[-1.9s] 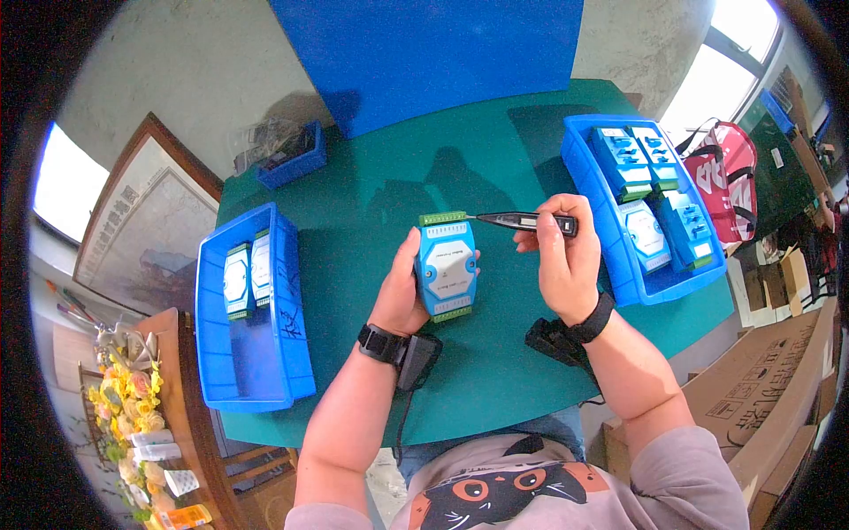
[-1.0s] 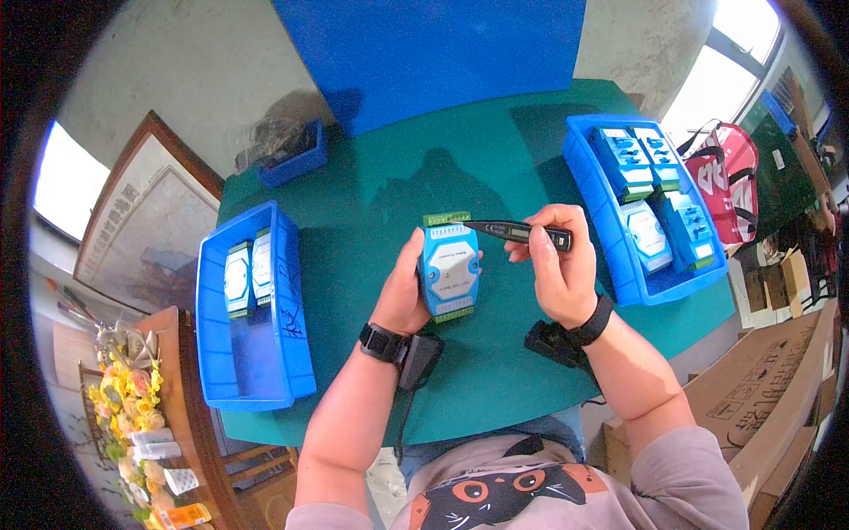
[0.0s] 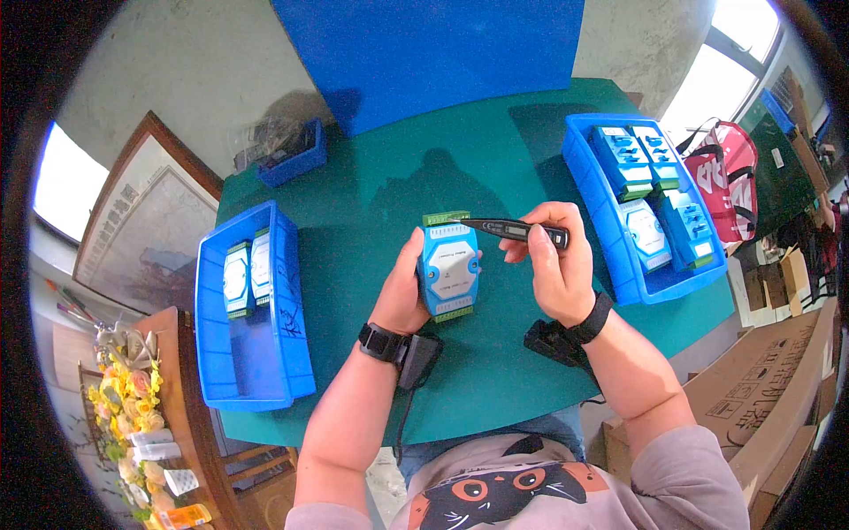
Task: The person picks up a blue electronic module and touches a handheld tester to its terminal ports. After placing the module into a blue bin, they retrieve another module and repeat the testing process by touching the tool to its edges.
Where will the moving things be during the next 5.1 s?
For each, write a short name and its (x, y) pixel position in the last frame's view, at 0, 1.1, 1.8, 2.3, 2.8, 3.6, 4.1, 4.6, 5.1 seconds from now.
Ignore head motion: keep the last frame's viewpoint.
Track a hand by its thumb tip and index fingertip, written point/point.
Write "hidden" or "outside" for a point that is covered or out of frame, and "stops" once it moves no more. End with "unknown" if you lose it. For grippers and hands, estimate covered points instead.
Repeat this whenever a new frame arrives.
blue and white electronic module: (450, 266) (450, 268) (448, 264) (448, 264) (447, 263) (443, 264) (442, 263) (427, 254) (465, 273)
black pen-style tester: (513, 231) (518, 231) (520, 224) (517, 224) (518, 227) (499, 207) (491, 239) stops
left hand: (414, 226)/(463, 229) (415, 226)/(462, 227) (412, 222)/(461, 226) (412, 226)/(460, 228) (407, 225)/(456, 227) (405, 225)/(454, 228) (405, 224)/(454, 222) (395, 231)/(437, 226) (440, 249)/(453, 230)
right hand: (532, 229)/(529, 218) (533, 228)/(530, 217) (533, 220)/(531, 211) (533, 221)/(531, 212) (536, 225)/(534, 215) (507, 221)/(522, 215) (495, 248)/(507, 240) (443, 330)/(411, 278) (474, 329)/(485, 255)

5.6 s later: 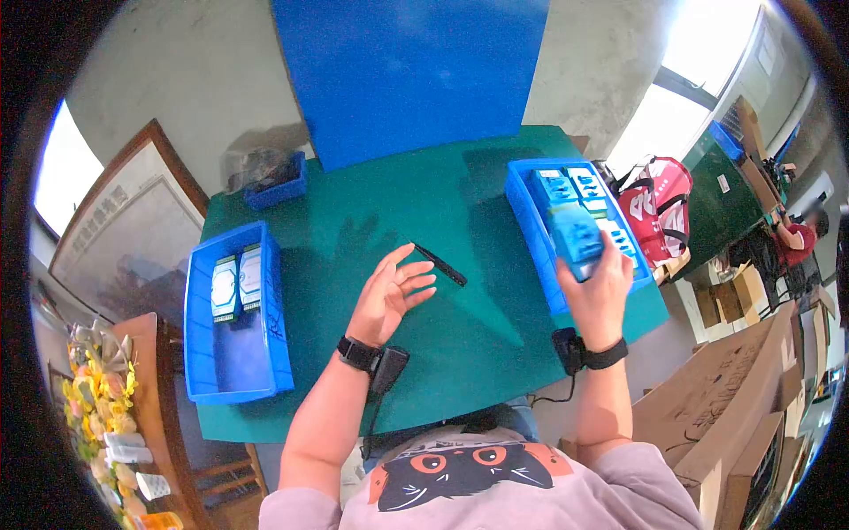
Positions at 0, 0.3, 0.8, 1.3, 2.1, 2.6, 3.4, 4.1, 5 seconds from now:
blue and white electronic module: (577, 238) (586, 252) (579, 246) (584, 255) stops
black pen-style tester: (439, 264) (439, 264) (439, 264) (439, 264) (439, 264) (439, 264) (445, 265) (454, 177) (432, 189)
blue and white electronic module: (251, 277) (251, 277) (251, 277) (251, 277) (254, 280) (250, 274) (402, 256) (394, 239) (404, 253)
left hand: (391, 263)/(411, 245) (391, 263)/(412, 251) (395, 270)/(411, 250) (363, 316)/(376, 271) (257, 261)/(243, 254) (257, 273)/(242, 260) (391, 246)/(392, 238) (381, 228)/(386, 215) (374, 229)/(406, 219)
right hand: (566, 266)/(608, 231) (578, 268)/(614, 245) (573, 269)/(605, 242) (598, 252)/(611, 232) (494, 337)/(495, 319) (501, 341)/(502, 324) (454, 275)/(467, 259) (466, 164)/(458, 165) (441, 175)/(444, 161)

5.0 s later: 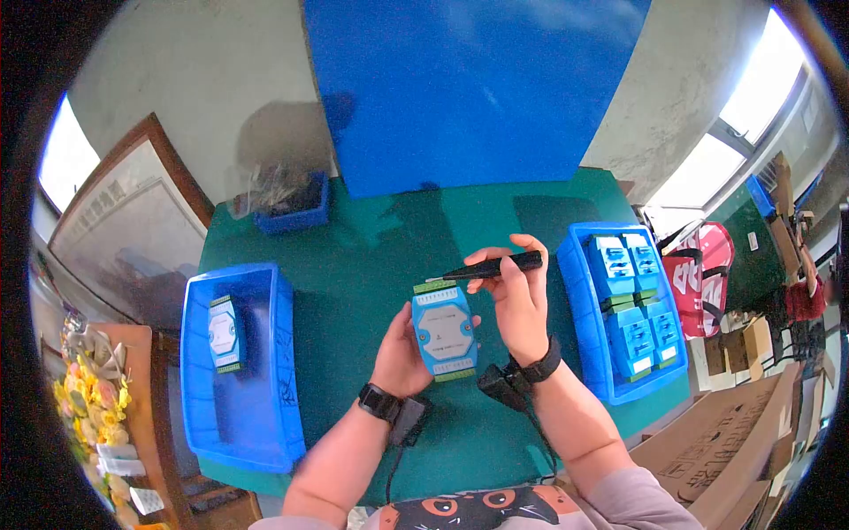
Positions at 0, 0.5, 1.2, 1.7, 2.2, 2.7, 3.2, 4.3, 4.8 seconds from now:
black pen-style tester: (491, 268) (494, 266) (475, 282) (484, 283) (490, 281) (481, 286) (485, 280) stops
right hand: (508, 258)/(512, 237) (521, 253)/(513, 236) (483, 277)/(489, 261) (494, 272)/(483, 272) (498, 268)/(492, 266) (485, 277)/(483, 271) (489, 269)/(484, 269) (482, 271)/(479, 274) (490, 263)/(479, 273)

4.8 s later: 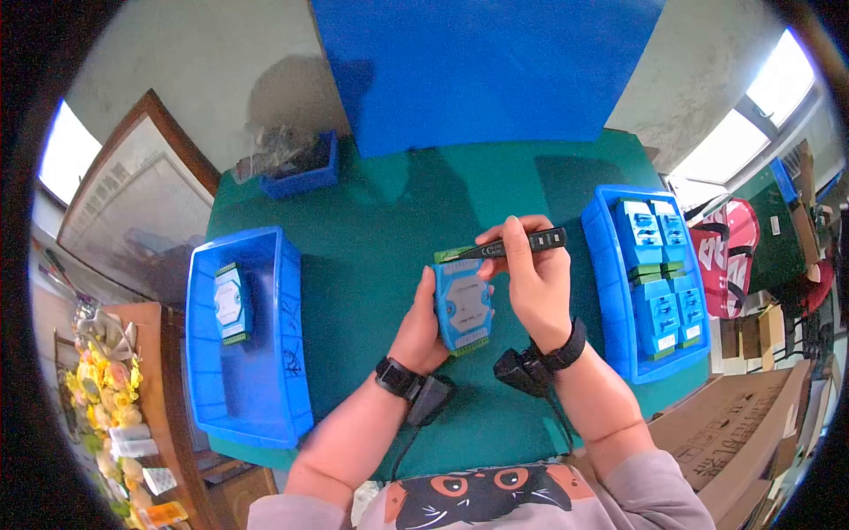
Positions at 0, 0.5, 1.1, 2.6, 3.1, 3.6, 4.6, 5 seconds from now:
right hand: (513, 221)/(500, 232) (530, 225)/(523, 220) (518, 228)/(530, 210) (533, 227)/(521, 209) (532, 234)/(523, 209) (540, 230)/(530, 202) (531, 234)/(532, 199) (532, 232)/(535, 200)

